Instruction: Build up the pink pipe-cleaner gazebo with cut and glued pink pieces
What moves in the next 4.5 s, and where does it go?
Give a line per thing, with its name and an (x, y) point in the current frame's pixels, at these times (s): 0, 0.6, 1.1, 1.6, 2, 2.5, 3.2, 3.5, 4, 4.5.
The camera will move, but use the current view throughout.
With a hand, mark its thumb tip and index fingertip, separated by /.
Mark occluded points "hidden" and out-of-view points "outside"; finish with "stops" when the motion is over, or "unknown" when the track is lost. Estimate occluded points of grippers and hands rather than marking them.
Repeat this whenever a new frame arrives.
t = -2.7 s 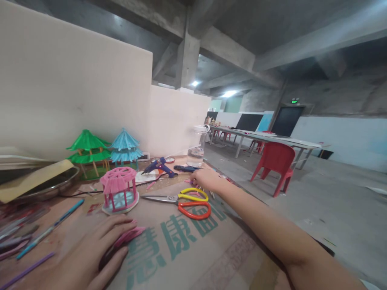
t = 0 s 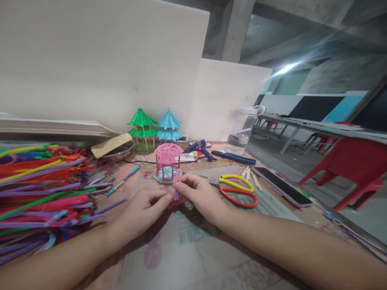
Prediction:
short pink pipe-cleaner piece: (178, 180) (178, 182) (173, 184) (172, 185) (171, 185) (172, 185) (170, 185) (174, 187) (180, 185) (173, 185)
left hand: (175, 194)/(167, 212) (176, 195)/(173, 210) (176, 193)/(171, 212) (176, 195)/(173, 210) (175, 195)/(171, 209) (177, 196)/(173, 211) (177, 196)/(174, 209) (178, 201)/(177, 213) (178, 199)/(179, 211) (175, 198)/(175, 211)
right hand: (173, 183)/(176, 188) (173, 184)/(179, 189) (173, 183)/(175, 190) (172, 185)/(175, 191) (173, 184)/(172, 192) (171, 190)/(173, 190) (170, 190)/(171, 190) (177, 185)/(168, 189) (180, 179)/(181, 182) (171, 185)/(168, 189)

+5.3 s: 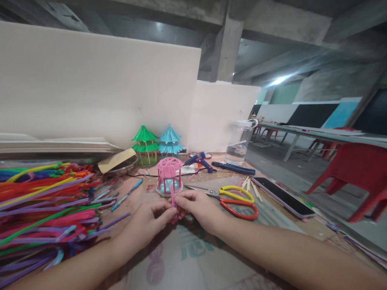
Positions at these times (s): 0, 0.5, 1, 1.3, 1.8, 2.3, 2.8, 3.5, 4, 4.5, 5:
scissors with yellow and orange handles: (225, 197) (225, 197) (225, 197) (225, 197) (225, 197) (225, 197) (225, 197) (225, 198) (230, 193) (230, 212) (225, 222)
short purple pipe-cleaner piece: (175, 209) (176, 209) (177, 211) (175, 201) (173, 199) (173, 198) (173, 196) (173, 202) (175, 202) (179, 207) (184, 216)
short pink pipe-cleaner piece: (173, 196) (174, 196) (175, 196) (175, 195) (172, 192) (173, 192) (173, 191) (173, 194) (175, 194) (178, 199) (184, 208)
left hand: (177, 209)/(177, 221) (178, 210)/(178, 222) (178, 207)/(174, 224) (178, 209)/(180, 212) (181, 206)/(178, 218) (181, 205)/(179, 215) (182, 206)/(179, 216) (181, 206)/(177, 216) (183, 207)/(179, 216) (185, 212)/(182, 220) (185, 222)/(188, 232)
right hand: (172, 199)/(172, 207) (170, 204)/(173, 205) (171, 201)/(175, 203) (171, 203)/(176, 203) (174, 197)/(172, 202) (170, 201)/(173, 198) (170, 200)/(177, 202) (234, 206)/(220, 197) (239, 199)/(225, 187) (230, 229)/(220, 212) (226, 242)/(216, 228)

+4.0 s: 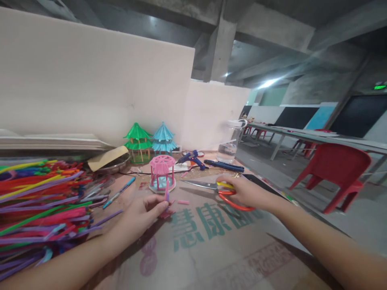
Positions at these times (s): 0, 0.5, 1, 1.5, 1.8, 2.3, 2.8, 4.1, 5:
scissors with yellow and orange handles: (220, 189) (220, 206) (216, 215) (216, 214) (216, 216) (218, 209) (222, 194) stops
short purple pipe-cleaner piece: (167, 198) (172, 203) (176, 212) (177, 213) (177, 212) (176, 209) hidden hidden (166, 197)
short pink pipe-cleaner piece: (167, 191) (171, 196) (177, 204) (178, 205) (178, 205) (174, 206) (166, 202) hidden hidden
left hand: (176, 203)/(172, 212) (177, 207)/(175, 216) (178, 217)/(180, 227) (179, 217)/(181, 227) (177, 215)/(179, 226) (177, 214)/(177, 226) (165, 202)/(168, 202) (158, 190)/(159, 192) (167, 200)/(166, 207)
right hand: (228, 195)/(216, 184) (219, 222)/(210, 207) (215, 233)/(207, 221) (216, 231)/(210, 224) (217, 229)/(210, 226) (217, 220)/(213, 217) (218, 202)/(218, 191) (167, 203)/(166, 204) (164, 207)/(166, 201)

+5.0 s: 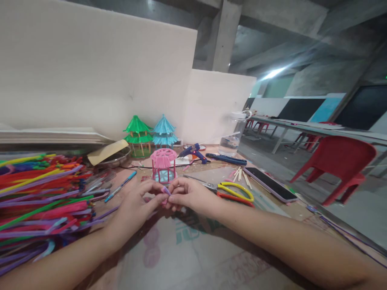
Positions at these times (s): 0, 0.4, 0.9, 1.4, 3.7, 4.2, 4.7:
left hand: (168, 194)/(167, 200) (151, 184)/(152, 184) (144, 193)/(149, 199) (151, 193)/(151, 199) unknown
right hand: (164, 200)/(166, 195) (220, 169)/(217, 173) (221, 167)/(218, 169) (233, 169)/(230, 171) (235, 166)/(229, 166) (239, 167)/(233, 169) (183, 200)/(174, 199)

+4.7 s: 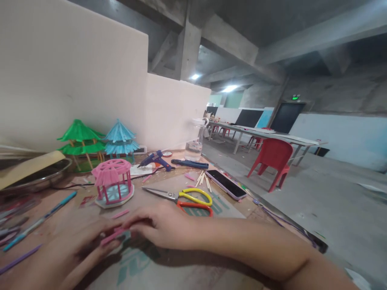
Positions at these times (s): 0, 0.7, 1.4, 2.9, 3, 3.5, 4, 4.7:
bunch of short pink pipe-cleaner pieces: (112, 236) (119, 229) (117, 229) (112, 230) (112, 230) hidden hidden hidden
right hand: (132, 226)/(121, 226) (127, 243)/(127, 241) (163, 196)/(163, 198) (192, 181)/(190, 182) (191, 180)/(189, 182) (190, 173)/(190, 175) (191, 183)/(190, 181) (190, 172)/(190, 173)

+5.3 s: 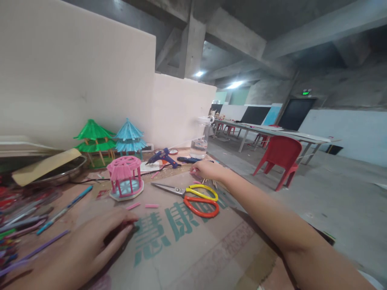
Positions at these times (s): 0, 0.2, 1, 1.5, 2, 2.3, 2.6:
left hand: (134, 229)/(140, 224) (133, 229)/(140, 223) (137, 234)/(142, 232) (140, 234)/(144, 230) (145, 237)/(146, 235) (141, 229)/(144, 234) (141, 229)/(144, 232)
right hand: (196, 172)/(191, 174) (194, 166)/(189, 167) (146, 227)/(131, 211) (147, 227)/(134, 216) (140, 234)/(128, 217) (137, 235)/(126, 213) (146, 223)/(135, 211)

